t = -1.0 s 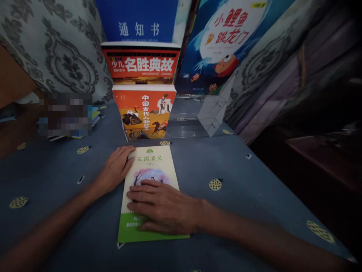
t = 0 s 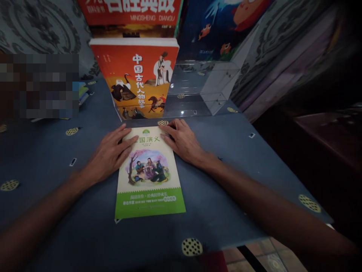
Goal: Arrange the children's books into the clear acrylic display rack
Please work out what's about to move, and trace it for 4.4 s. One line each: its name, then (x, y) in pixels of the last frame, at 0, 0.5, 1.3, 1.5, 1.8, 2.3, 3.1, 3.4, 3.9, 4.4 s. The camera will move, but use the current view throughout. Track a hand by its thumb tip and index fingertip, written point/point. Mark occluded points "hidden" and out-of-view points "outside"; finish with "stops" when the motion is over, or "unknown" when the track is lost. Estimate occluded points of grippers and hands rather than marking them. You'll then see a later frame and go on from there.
cream and green Three Kingdoms book (三国演义): (149, 168) (149, 166) (149, 165) (148, 162) (146, 170) (141, 186) (139, 181) (133, 176) (140, 172) (145, 157)
left hand: (131, 148)/(139, 139) (164, 215)/(180, 202) (166, 208)/(179, 191) (166, 207)/(179, 186) (152, 170)/(151, 160) (154, 170)/(141, 157) (148, 170)/(147, 161) (114, 135)/(99, 120) (110, 144)/(129, 136) (129, 169)/(141, 151)
right hand: (161, 135)/(157, 127) (162, 135)/(159, 129) (170, 133)/(161, 121) (165, 134)/(162, 126) (165, 131)/(156, 143) (146, 167)/(147, 151) (148, 157)/(149, 153) (151, 152)/(149, 152) (157, 140)/(152, 142) (168, 132)/(160, 132)

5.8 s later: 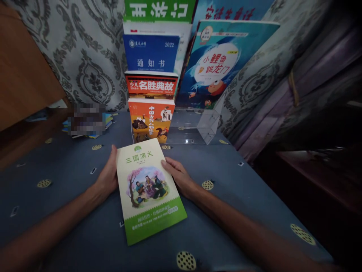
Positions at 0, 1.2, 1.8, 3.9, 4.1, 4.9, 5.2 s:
cream and green Three Kingdoms book (三国演义): (148, 187) (147, 193) (143, 181) (161, 168) (174, 174) (153, 154) (156, 166)
left hand: (118, 143)/(142, 150) (124, 148)/(143, 154) (130, 148)/(144, 149) unknown
right hand: (160, 161)/(156, 166) (148, 160)/(151, 145) (152, 165)/(151, 158) (163, 188)/(155, 171) (159, 186)/(158, 175) (181, 148)/(165, 157) (178, 149)/(164, 157)

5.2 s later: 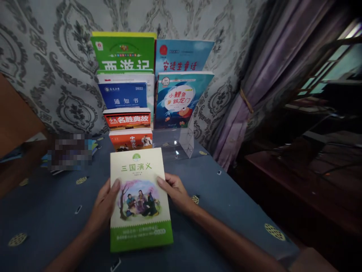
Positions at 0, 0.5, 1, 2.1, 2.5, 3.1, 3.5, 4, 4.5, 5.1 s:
cream and green Three Kingdoms book (三国演义): (139, 197) (123, 215) (110, 216) (143, 214) (149, 215) (151, 213) stops
left hand: (121, 178)/(124, 176) (125, 194)/(124, 184) (127, 193)/(128, 184) (141, 186)/(148, 180) (150, 198)/(162, 194) (151, 196)/(161, 193) (150, 196)/(163, 191) (167, 244)/(169, 221) (162, 251)/(166, 236) (162, 252)/(165, 242)
right hand: (157, 178)/(148, 184) (146, 194)/(156, 205) (139, 192)/(132, 184) (155, 167)/(150, 168) (157, 165)/(152, 167) (162, 176)/(156, 174) (166, 180)/(159, 178) (165, 180)/(159, 181) (164, 181)/(158, 185) (164, 181)/(158, 185)

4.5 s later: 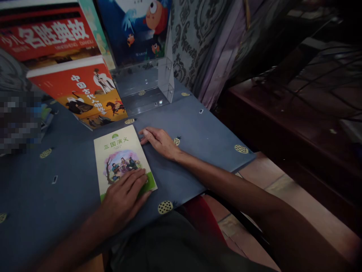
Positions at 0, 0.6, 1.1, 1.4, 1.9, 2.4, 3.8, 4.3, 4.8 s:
cream and green Three Kingdoms book (三国演义): (123, 165) (123, 165) (114, 166) (116, 168) (116, 169) (113, 171) (93, 154) (102, 72) hidden
left hand: (147, 188)/(149, 177) (147, 189)/(149, 181) (133, 175)/(138, 163) (107, 149)/(111, 139) (104, 149)/(108, 139) (103, 156)/(97, 141) (85, 162)/(92, 150) (85, 109)/(91, 130) outside/(96, 39)
right hand: (141, 131)/(137, 137) (141, 131)/(137, 137) (139, 139)/(135, 142) (137, 145)/(134, 145) (120, 150)/(116, 140) (130, 164)/(127, 148) (131, 142)/(122, 136) (149, 78)/(138, 77) outside

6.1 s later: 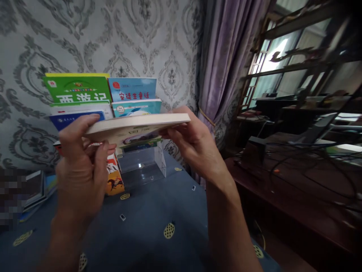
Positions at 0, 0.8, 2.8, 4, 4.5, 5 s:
cream and green Three Kingdoms book (三国演义): (137, 132) (138, 126) (141, 121) (138, 126) stops
left hand: (109, 144)/(96, 114) (113, 142)/(106, 121) (126, 118)/(123, 93) (126, 117)/(124, 106) stops

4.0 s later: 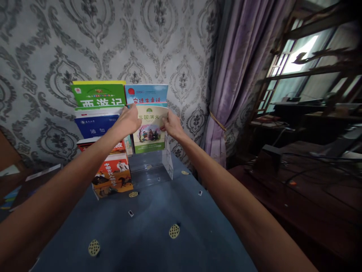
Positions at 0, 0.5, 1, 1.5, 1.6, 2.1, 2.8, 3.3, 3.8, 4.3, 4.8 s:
left hand: (140, 121)/(138, 111) (140, 121)/(140, 113) (138, 121)/(138, 113) (134, 120)/(139, 113) (136, 125)/(140, 118) (137, 136)/(143, 131) (129, 216)/(138, 216) (103, 223)/(115, 217) (80, 206)/(85, 209) (47, 198)/(44, 187) (43, 199)/(36, 188)

